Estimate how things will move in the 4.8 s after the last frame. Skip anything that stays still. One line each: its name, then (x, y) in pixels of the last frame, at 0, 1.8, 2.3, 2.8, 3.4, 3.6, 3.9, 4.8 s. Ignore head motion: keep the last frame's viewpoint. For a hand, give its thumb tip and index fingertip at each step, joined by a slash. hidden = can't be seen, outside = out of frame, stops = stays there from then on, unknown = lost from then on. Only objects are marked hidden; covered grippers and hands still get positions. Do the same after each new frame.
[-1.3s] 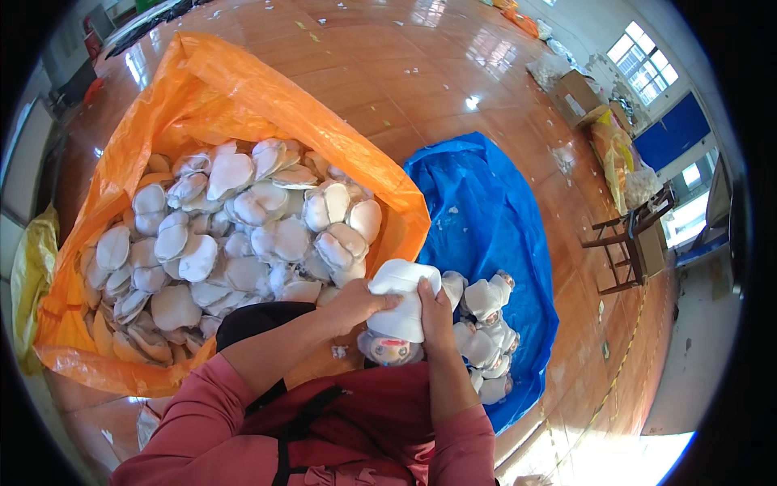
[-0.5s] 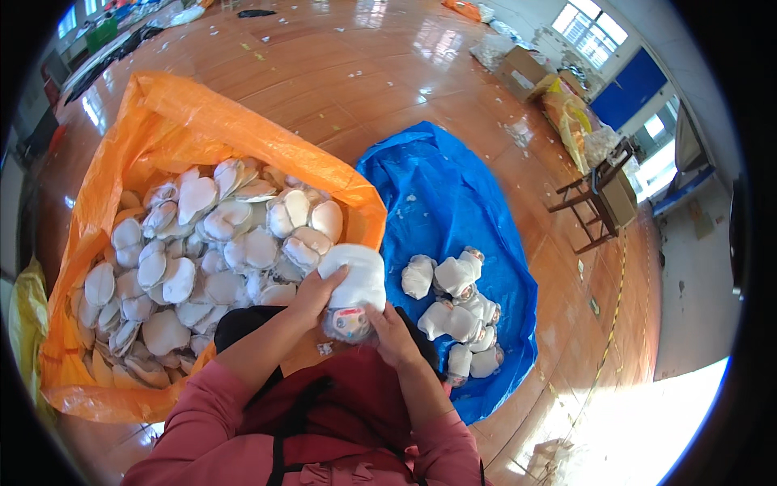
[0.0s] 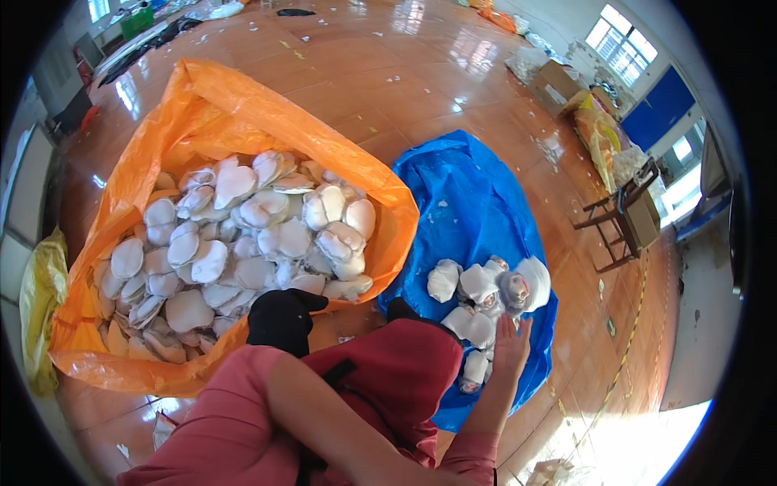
white inside-out fabric doll shell: (209, 261) (209, 261) (209, 261) (209, 261) (216, 251) (234, 210) (320, 192) (380, 237)
left hand: outside outside (219, 291)/(223, 291) (211, 265)/(222, 271) (220, 254)/(222, 257) (240, 223)/(242, 223) (320, 216)/(321, 209) (356, 236)/(358, 237)
right hand: (528, 325)/(520, 316) (450, 344)/(450, 342) (458, 339)/(457, 335) (460, 344)/(457, 341) (458, 335)/(457, 332) (453, 299)/(456, 294) (389, 255)/(403, 231) (431, 243)/(432, 239)

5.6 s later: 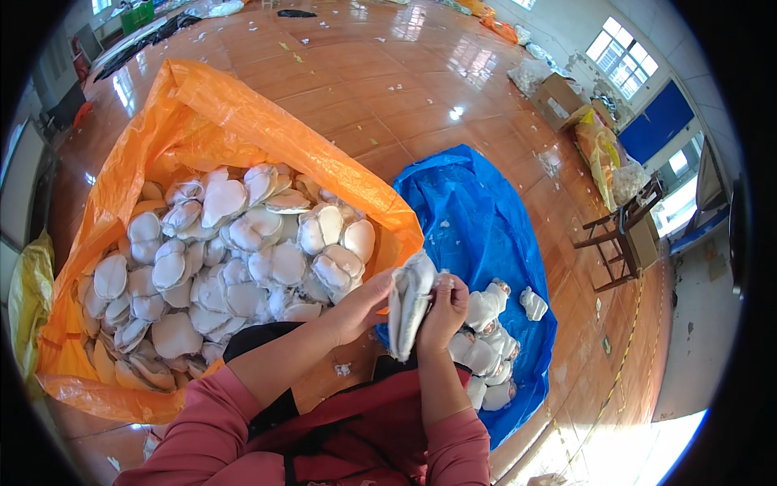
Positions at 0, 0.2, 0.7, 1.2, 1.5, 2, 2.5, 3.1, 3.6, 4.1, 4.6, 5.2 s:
white inside-out fabric doll shell: (410, 304) (389, 301) (393, 293) (397, 300) (394, 304) (396, 296) (390, 303) (392, 299) (392, 301) (398, 298) stops
left hand: (399, 292)/(401, 271) (397, 289)/(394, 268) (383, 284)/(381, 262) (397, 294)/(386, 268) (396, 297)/(388, 273) (386, 308)/(385, 276) (391, 293)/(384, 272) (394, 295)/(386, 271) (390, 290)/(381, 269) (399, 303)/(389, 274) (394, 302)/(389, 271) (394, 297)/(386, 271)
right hand: (442, 279)/(438, 280) (417, 280)/(417, 278) (448, 278)/(447, 277) (429, 280)/(429, 279) (421, 287)/(424, 281) (395, 314)/(393, 313) (416, 290)/(424, 286) (405, 302)/(404, 292) (414, 296)/(423, 287) (423, 292)/(424, 286) (400, 310)/(397, 287) (402, 311)/(401, 288)

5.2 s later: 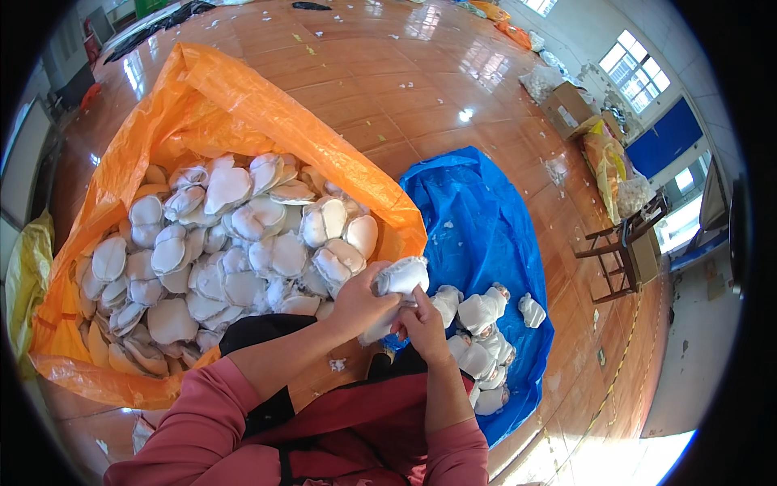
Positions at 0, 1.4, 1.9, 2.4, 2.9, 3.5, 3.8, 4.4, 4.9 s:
white inside-out fabric doll shell: (396, 290) (415, 293) (407, 297) (405, 307) (411, 300) (415, 302) (407, 304) stops
left hand: (395, 295)/(388, 268) (393, 280)/(402, 261) (384, 280)/(390, 263) (385, 284)/(385, 276) (379, 276)/(376, 275) (399, 301)/(410, 291) (401, 303)/(412, 287) (404, 315)/(405, 280) (409, 321)/(407, 289)
right hand: (402, 310)/(402, 287) (441, 280)/(422, 267) (441, 283)/(436, 271) (436, 291)/(443, 275) (428, 291)/(450, 276) (453, 287)/(454, 274) (440, 289)/(426, 281) (439, 291)/(416, 284) (442, 290)/(418, 282)

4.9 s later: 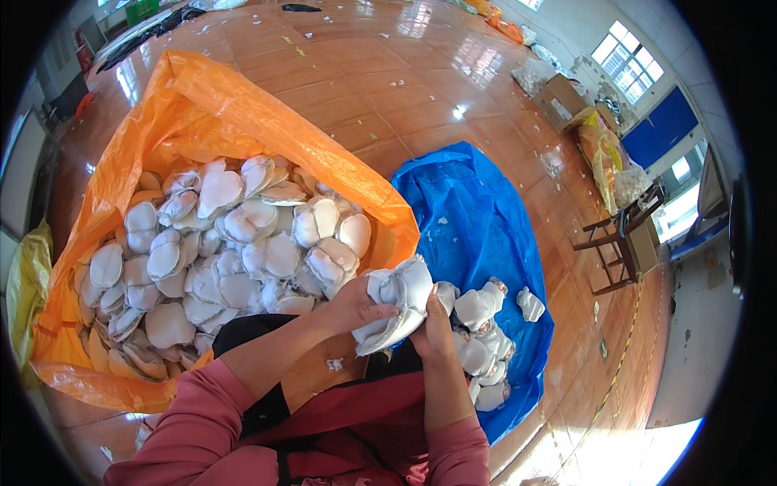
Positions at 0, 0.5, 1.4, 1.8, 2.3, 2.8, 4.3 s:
white inside-out fabric doll shell: (396, 304) (392, 315) (372, 356) (372, 353) (369, 354) (361, 346) (358, 334)
left hand: (400, 317)/(398, 286) (397, 332)/(398, 293) (377, 336)/(388, 335) (382, 313)/(385, 325) (382, 310)/(378, 329) (381, 294)/(372, 315) (360, 277)/(383, 294)
right hand: (434, 286)/(409, 279) (428, 289)/(411, 278) (397, 306)/(384, 308) (404, 298)/(388, 300) (401, 298)/(392, 296) (398, 300)/(378, 310) (410, 347)/(400, 297)

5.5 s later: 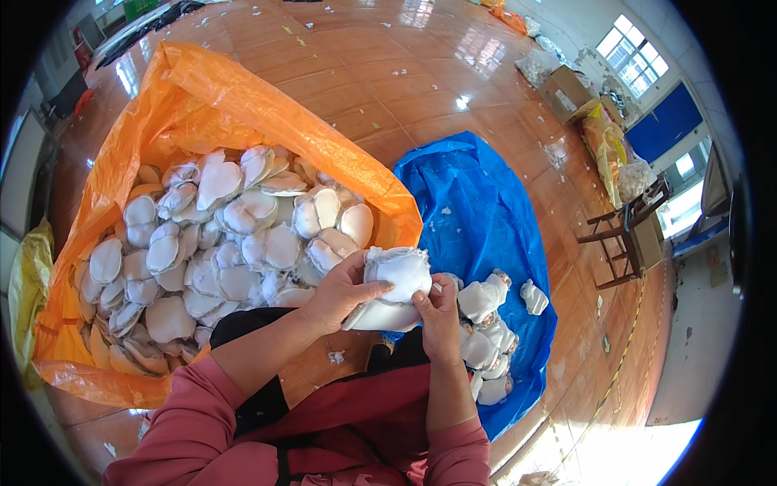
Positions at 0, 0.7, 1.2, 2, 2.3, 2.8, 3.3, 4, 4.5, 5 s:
white inside-out fabric doll shell: (391, 289) (393, 300) (401, 302) (402, 312) (400, 317) (398, 329) (399, 332) (374, 331) (326, 401) (325, 429)
left hand: (389, 285)/(387, 260) (393, 294)/(382, 275) (373, 270)/(394, 276) (398, 332)/(408, 286) (399, 346)/(404, 301) (399, 361)/(397, 318) (403, 356)/(395, 313) (386, 347)/(374, 301) (336, 425)/(328, 372) (320, 457)/(331, 410)
right hand: (415, 292)/(426, 277) (416, 290)/(420, 282) (428, 287)/(430, 280) (420, 298)/(422, 295) (411, 305)/(420, 293) (399, 320)/(407, 289) (399, 322)/(403, 289) (392, 329)/(384, 301) (335, 405)/(334, 363) (349, 386)/(340, 379)

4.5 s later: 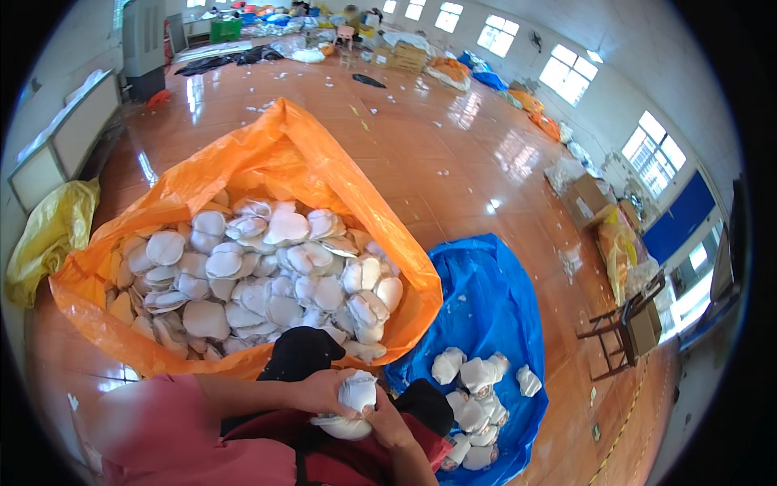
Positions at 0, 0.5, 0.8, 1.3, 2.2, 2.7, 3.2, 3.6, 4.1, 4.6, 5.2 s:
white inside-out fabric doll shell: (351, 403) (342, 427) (340, 437) (347, 438) (337, 446) (313, 421) (311, 423) (312, 431) (317, 434) (315, 422) (317, 420)
left hand: (359, 417)/(359, 381) (340, 439)/(358, 405) (337, 447)/(362, 411) (343, 449)/(367, 419) (335, 464)/(353, 429) (316, 431)/(332, 398) (309, 439)/(324, 407) (307, 448)/(326, 417) (319, 454)/(323, 423) (320, 433)/(319, 407) (318, 435)/(313, 400)
right hand: (358, 406)/(360, 380) (369, 399)/(361, 395) (365, 399)/(351, 389) (366, 405)/(353, 395) (366, 426)/(353, 421) (341, 418)/(336, 393) (323, 423)/(325, 391) (321, 433)/(322, 402) (321, 436)/(321, 411) (319, 419)/(325, 402) (327, 418)/(330, 401)

